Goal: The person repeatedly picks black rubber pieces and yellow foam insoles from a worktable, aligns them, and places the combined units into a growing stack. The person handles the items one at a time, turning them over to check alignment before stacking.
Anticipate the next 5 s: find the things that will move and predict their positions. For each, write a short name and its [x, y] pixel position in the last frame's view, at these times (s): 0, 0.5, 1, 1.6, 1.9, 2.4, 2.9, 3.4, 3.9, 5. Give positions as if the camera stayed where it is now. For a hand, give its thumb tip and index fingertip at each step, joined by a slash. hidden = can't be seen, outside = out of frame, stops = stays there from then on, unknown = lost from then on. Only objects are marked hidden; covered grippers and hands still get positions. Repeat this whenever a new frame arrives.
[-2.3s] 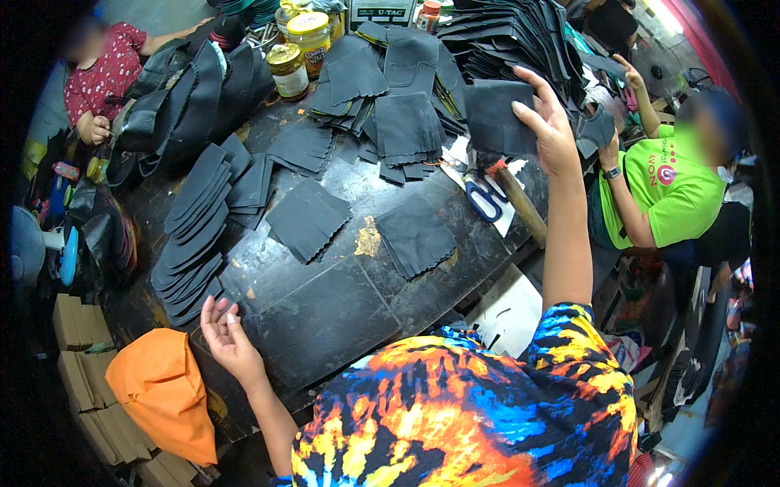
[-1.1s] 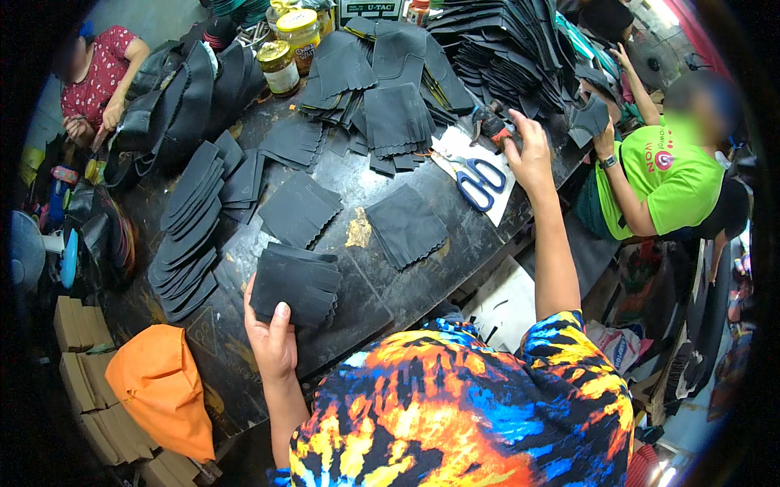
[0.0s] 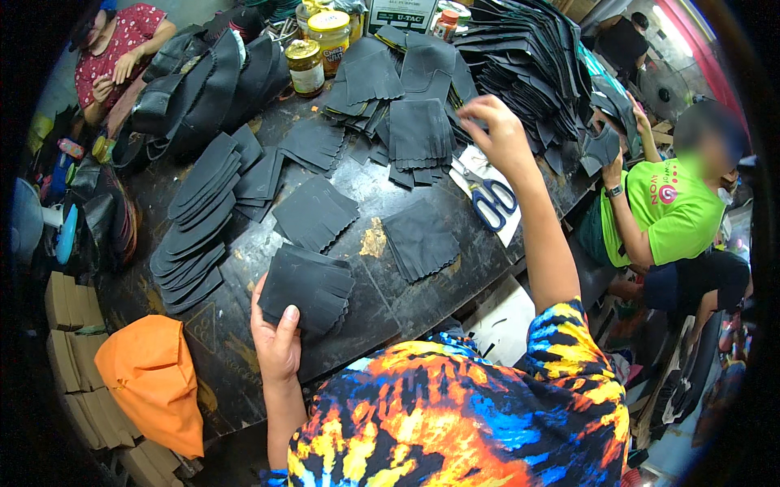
stack of black fringed pieces: [306, 290] [310, 288] [309, 287] [360, 278] [428, 152] [434, 100] stops
stack of black scallop-edged pieces: [420, 131] [420, 142] [412, 154] [395, 157] stops
black insole piece with yellow foam backing: [201, 174] [201, 174] [201, 174] [201, 174] [201, 174] [201, 174] [201, 174] [212, 165] [229, 173] [273, 296]
left hand: [294, 307]/[272, 271] [299, 309]/[278, 272] [298, 307]/[277, 270] [342, 298]/[326, 259] [340, 296]/[319, 256] [340, 297]/[325, 260] [334, 305]/[330, 278] [215, 186]/[185, 179] [202, 216]/[191, 205] [270, 309]/[243, 281]
right hand: [463, 126]/[462, 114] [435, 150]/[442, 127] [424, 154]/[400, 117] [366, 286]/[356, 261] [432, 153]/[426, 115] [441, 105]/[451, 89] [357, 267]/[339, 255] [333, 304]/[327, 296] [329, 305]/[320, 287] [334, 242]/[330, 222]

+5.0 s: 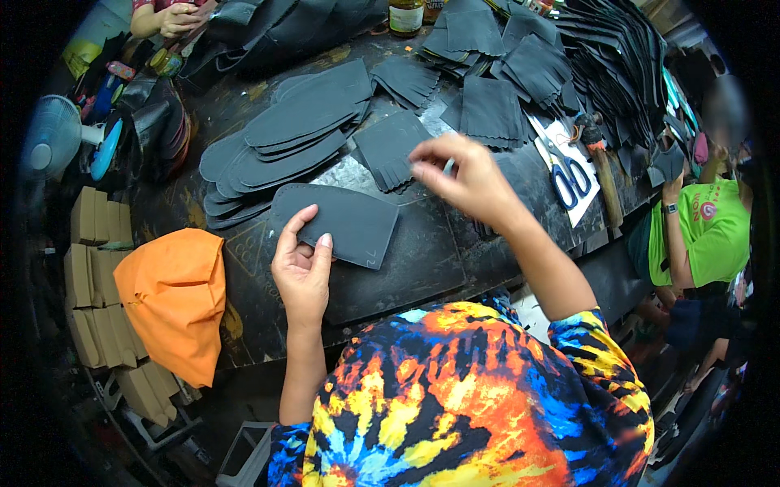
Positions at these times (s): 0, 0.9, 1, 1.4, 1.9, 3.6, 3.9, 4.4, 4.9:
black insole piece with yellow foam backing: [335, 224] [318, 234] [307, 239] [292, 237] [296, 235] [317, 216] [330, 225] [339, 197] [323, 207]
black fringed piece: [392, 147] [392, 147] [392, 147] [393, 150] [392, 152] [354, 172] stops
left hand: [330, 236]/[307, 202] [312, 248]/[289, 219] [303, 253]/[283, 227] [292, 252]/[274, 230] [297, 251]/[280, 230] [306, 255]/[267, 217] [301, 259]/[261, 217] [333, 243]/[282, 198] [336, 235]/[340, 209]
right hand: [416, 177]/[414, 157] [364, 227]/[361, 205] [389, 189]/[386, 172] [403, 153]/[423, 129] [412, 148]/[421, 134] [372, 227]/[361, 213] [371, 248]/[360, 241] [389, 181]/[373, 144] [388, 255]/[367, 250]

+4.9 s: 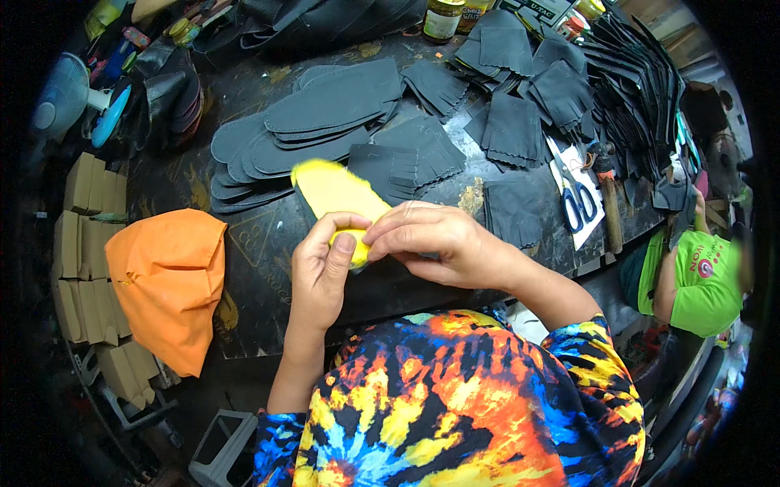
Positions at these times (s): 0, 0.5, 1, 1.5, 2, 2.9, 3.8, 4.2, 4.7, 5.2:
black insole piece with yellow foam backing: [340, 205] [317, 197] [339, 129] [366, 128] [367, 130] [368, 131] [367, 132] [370, 135] [359, 148] [356, 163]
black fringed piece: [428, 149] [413, 152] [481, 155] [453, 185] [448, 177] [449, 180] [448, 180] [449, 182] [449, 200] [429, 217]
left hand: [354, 235]/[357, 209] [336, 221]/[325, 183] [361, 162]/[359, 116] [382, 168]/[389, 115] [386, 166]/[390, 116] [387, 167]/[393, 119] [386, 169]/[392, 120] [395, 175]/[392, 122] [394, 211]/[381, 147] [383, 229]/[377, 167]
right hand: [402, 261]/[383, 254] [416, 143]/[430, 130] [482, 150]/[489, 131] [436, 169]/[431, 153] [434, 164]/[427, 151] [432, 166]/[428, 152] [430, 166]/[427, 152] [434, 168]/[428, 153] [450, 186]/[462, 173] [434, 185]/[442, 180]

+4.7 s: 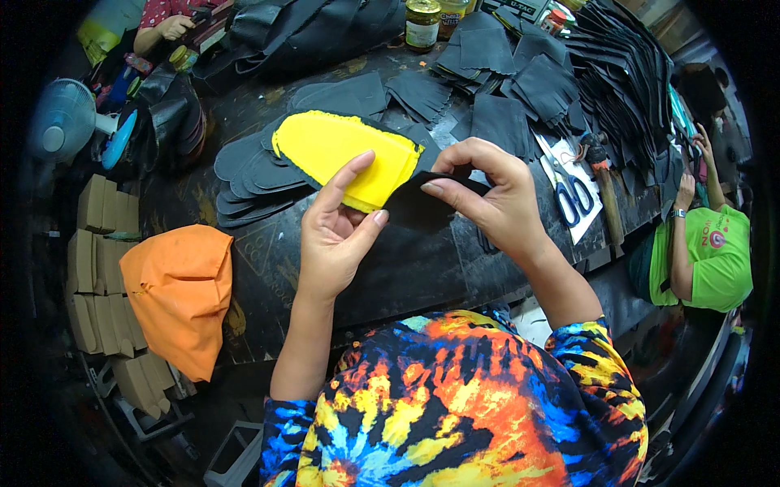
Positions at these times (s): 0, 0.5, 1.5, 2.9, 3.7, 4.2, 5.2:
black insole piece with yellow foam backing: [347, 158] [346, 172] [352, 173] [404, 228] [411, 216] [421, 244] [400, 208]
black fringed piece: [429, 198] [414, 216] [414, 217] [402, 125] [420, 121] [424, 205] [402, 143]
left hand: [384, 215]/[367, 155] [376, 232]/[366, 175] [379, 235]/[372, 177] [384, 170]/[389, 154] [381, 167]/[390, 161] [393, 188]/[397, 157] [382, 185]/[346, 146]
right hand: [434, 186]/[443, 173] [420, 187]/[428, 182] [425, 185]/[436, 182] [432, 172]/[424, 156] [437, 168]/[427, 143] [455, 179]/[438, 175] [448, 180]/[456, 130]

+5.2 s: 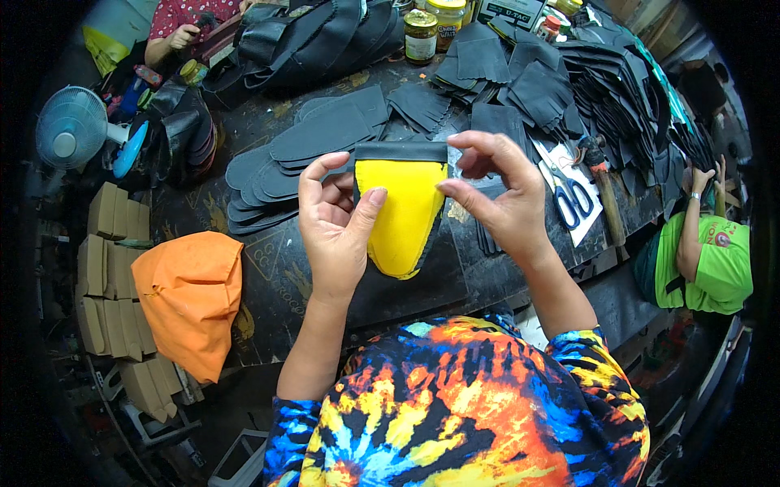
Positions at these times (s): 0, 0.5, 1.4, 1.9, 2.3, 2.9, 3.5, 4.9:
black insole piece with yellow foam backing: [400, 213] [410, 222] [414, 202] [382, 262] [390, 261] [403, 247] [400, 246] [370, 260]
black fringed piece: [401, 152] [410, 174] [417, 160] [449, 176] [430, 172] [401, 164] [396, 173] [396, 222]
left hand: [383, 191]/[349, 156] [398, 202]/[395, 163] [394, 188]/[358, 138] [398, 202]/[424, 176] [381, 207]/[407, 197] [383, 203]/[389, 184] [369, 192]/[381, 187] [357, 240]/[358, 215]
right hand: [445, 186]/[450, 138] [440, 195]/[432, 163] [441, 173]/[438, 151] [438, 205]/[419, 158] [441, 189]/[430, 162] [432, 192]/[428, 149] [435, 186]/[445, 144] [555, 168]/[561, 140]

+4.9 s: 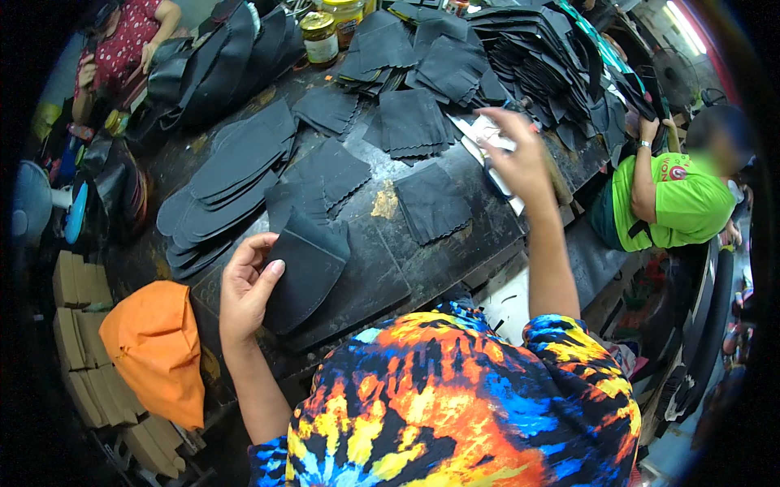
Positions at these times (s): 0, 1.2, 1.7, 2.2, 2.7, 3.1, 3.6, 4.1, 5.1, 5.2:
wooden-handled hammer: [556, 180] [387, 277] [514, 148] [501, 143] [512, 161] stops
black insole piece with yellow foam backing: [299, 282] [298, 295] [223, 339] [227, 334] stops
black fringed piece: [292, 203] [292, 203] [292, 203] [292, 203] [292, 203] [292, 203] [292, 203] [292, 203] [324, 196] [323, 194]
black fringed piece: [319, 236] [351, 238] [221, 281] stops
black insole piece with yellow foam backing: [241, 151] [241, 151] [241, 151] [241, 151] [241, 151] [240, 151] [272, 94] [203, 231] [245, 189] [248, 188]
left hand: [283, 264]/[279, 238] [300, 276]/[285, 254] [204, 327]/[191, 307] [195, 284]/[186, 269] [218, 182]/[196, 173] [196, 197]/[183, 177] [224, 194]/[216, 169] [216, 243]/[213, 216] [276, 215]/[268, 177] [277, 213]/[268, 175]
right hand: [481, 141]/[482, 110] [403, 295]/[379, 264] [515, 161]/[523, 138] [495, 136]/[503, 113] [370, 168]/[362, 146] [281, 113]/[281, 91] [315, 66]/[325, 57] [290, 198]/[283, 181] [315, 198]/[315, 183] [313, 196]/[310, 183]

